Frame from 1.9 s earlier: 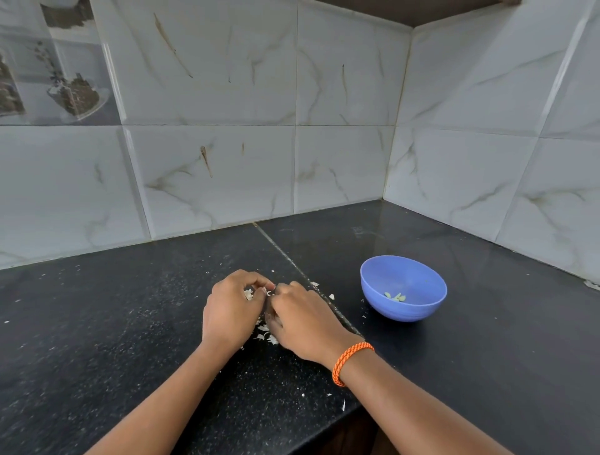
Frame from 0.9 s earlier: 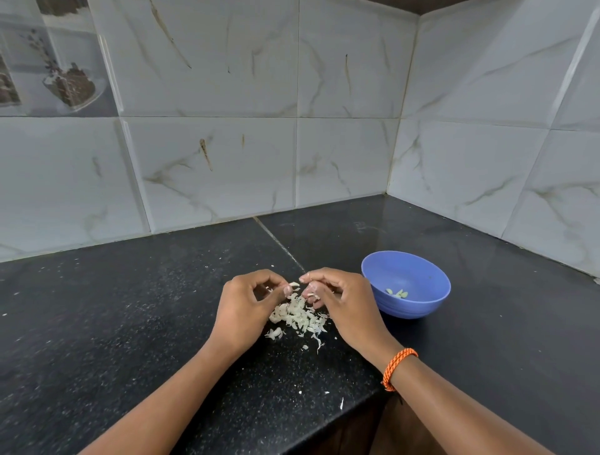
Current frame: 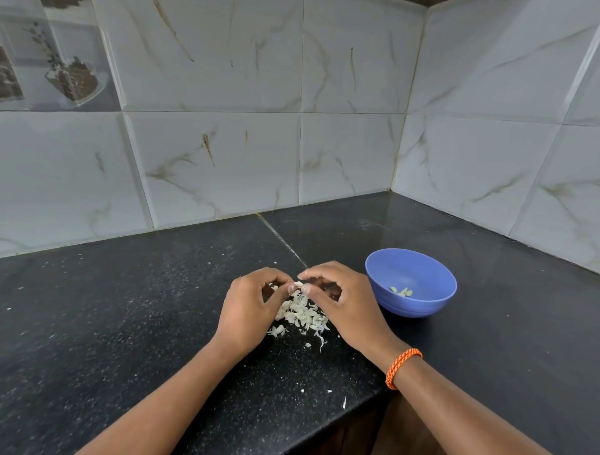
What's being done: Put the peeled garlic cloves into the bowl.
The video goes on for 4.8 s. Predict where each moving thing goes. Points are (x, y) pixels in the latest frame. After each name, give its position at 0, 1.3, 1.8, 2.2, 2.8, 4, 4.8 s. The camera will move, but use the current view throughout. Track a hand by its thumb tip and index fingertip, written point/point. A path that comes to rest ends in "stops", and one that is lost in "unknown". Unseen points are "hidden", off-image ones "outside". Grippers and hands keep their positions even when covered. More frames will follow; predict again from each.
small garlic clove: (298, 285) hidden hidden (314, 289) (307, 291) (300, 292) (302, 288)
left hand: (292, 283)/(294, 289) (286, 279)/(287, 278) (289, 273)/(292, 260) (298, 284)/(301, 269) (304, 295)/(304, 291) (298, 292)/(295, 297) (297, 290)/(302, 292)
right hand: (308, 286)/(302, 278) (324, 294)/(315, 296) (337, 279)/(326, 278) (317, 288)/(312, 285) (314, 285)/(311, 285) (310, 287)/(304, 288) (308, 288)/(313, 293)

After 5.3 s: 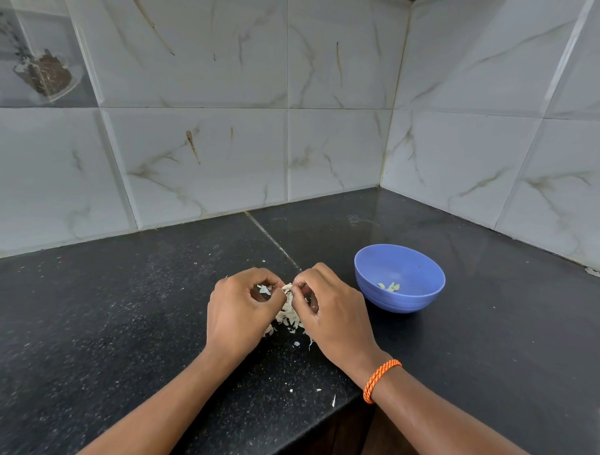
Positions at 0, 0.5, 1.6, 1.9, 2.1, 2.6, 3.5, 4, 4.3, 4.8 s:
left hand: (280, 289)/(284, 292) (281, 286)/(284, 292) (277, 293)/(290, 268) (282, 292)/(287, 260) (280, 291)/(286, 260) (277, 289)/(285, 258) (285, 287)/(283, 284) (285, 283)/(287, 287) (285, 281)/(285, 283) (285, 288)/(293, 286)
right hand: (294, 288)/(297, 288) (297, 287)/(289, 276) (304, 284)/(299, 259) (296, 289)/(291, 264) (295, 291)/(289, 262) (294, 289)/(287, 263) (304, 282)/(301, 262) (294, 287)/(295, 264) (296, 287)/(294, 267) (296, 287)/(292, 277)

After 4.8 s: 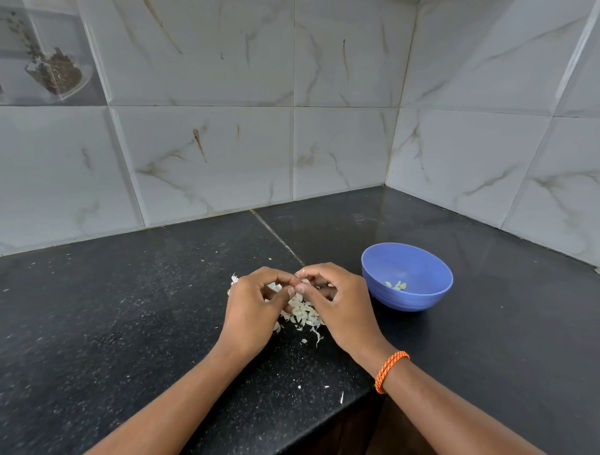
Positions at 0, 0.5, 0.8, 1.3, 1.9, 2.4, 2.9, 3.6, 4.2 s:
left hand: (293, 286)/(300, 284) (275, 280)/(292, 277) (273, 280)/(290, 278) (277, 278)/(289, 269) (306, 287)/(299, 287) (300, 287)/(300, 283) (297, 285)/(297, 285) (292, 282)/(295, 290) (292, 278)/(294, 281)
right hand: (303, 285)/(300, 274) (315, 285)/(304, 280) (316, 283)/(308, 291) (317, 271)/(310, 281) (309, 279)/(306, 283) (310, 280)/(308, 286) (307, 287)/(306, 281) (303, 288)/(304, 284) (304, 281)/(303, 286)

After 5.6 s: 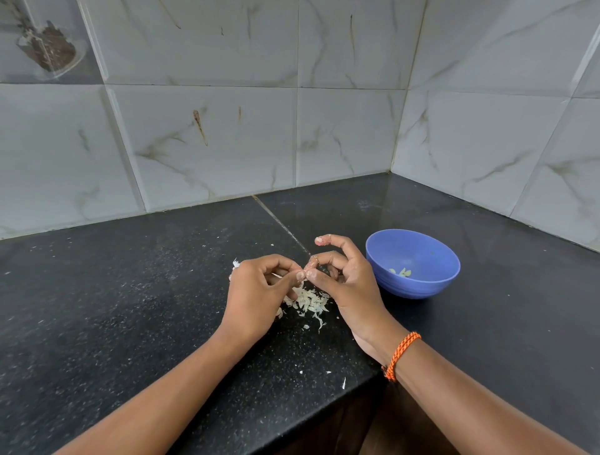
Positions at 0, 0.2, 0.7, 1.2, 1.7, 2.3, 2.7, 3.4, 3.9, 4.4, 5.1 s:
left hand: (301, 271)/(300, 276) (302, 270)/(302, 275) (301, 270)/(300, 270) (302, 269)/(303, 270) (302, 270)/(297, 270) (301, 272)/(305, 270) (304, 274)/(303, 266) (298, 272)/(297, 263) (291, 267)/(291, 267) stops
right hand: (305, 272)/(317, 243) (307, 269)/(316, 243) (309, 268)/(317, 241) (313, 268)/(322, 244) (312, 266)/(312, 248) (307, 269)/(323, 248) (311, 268)/(320, 249) (312, 267)/(320, 248) (314, 268)/(313, 249) (310, 271)/(305, 251) (306, 271)/(307, 241)

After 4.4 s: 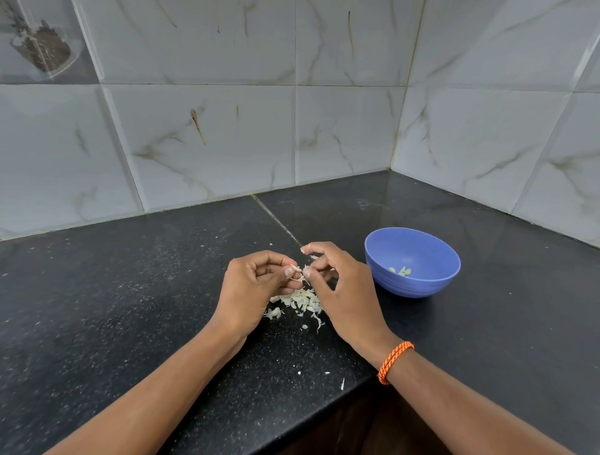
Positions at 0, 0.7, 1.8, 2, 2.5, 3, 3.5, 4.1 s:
small garlic clove: (296, 269) (298, 270) (357, 231) (385, 237) hidden hidden hidden hidden
left hand: (289, 269)/(293, 268) (293, 269)/(293, 268) (281, 267)/(282, 258) (277, 260)/(283, 259) (248, 267)/(272, 263) (264, 293)/(273, 283) (257, 276)/(276, 269) (259, 257)/(265, 245)
right hand: (308, 271)/(303, 250) (304, 271)/(305, 240) (356, 230)/(367, 199) (404, 233)/(387, 212) (311, 263)/(300, 262) (288, 286)/(280, 280) (307, 262)/(290, 264) (304, 250)/(290, 261)

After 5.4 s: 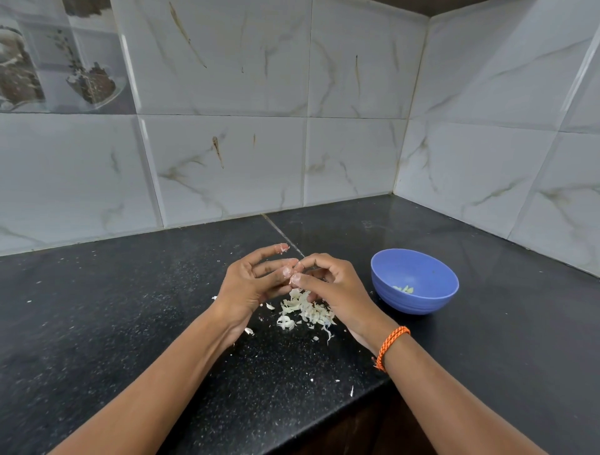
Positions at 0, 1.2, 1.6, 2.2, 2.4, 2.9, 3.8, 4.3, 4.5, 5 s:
slender garlic clove: (292, 273) (297, 277) (302, 278) (304, 281) (307, 281) (309, 280) (308, 281) (309, 284) (311, 284) (307, 281)
left hand: (290, 271)/(287, 247) (291, 274)/(293, 254) (294, 273)/(297, 252) (305, 276)/(301, 248) (307, 275)/(300, 247) (305, 276)/(285, 248) (309, 285)/(285, 251) (311, 283)/(287, 251) (315, 283)/(293, 252) (307, 280)/(295, 253)
right hand: (295, 279)/(294, 275) (318, 276)/(307, 270) (308, 275)/(304, 259) (305, 278)/(307, 258) (307, 278)/(304, 259) (323, 277)/(313, 256) (316, 277)/(320, 252) (313, 281)/(325, 247) (315, 280)/(331, 241) (312, 278)/(330, 240)

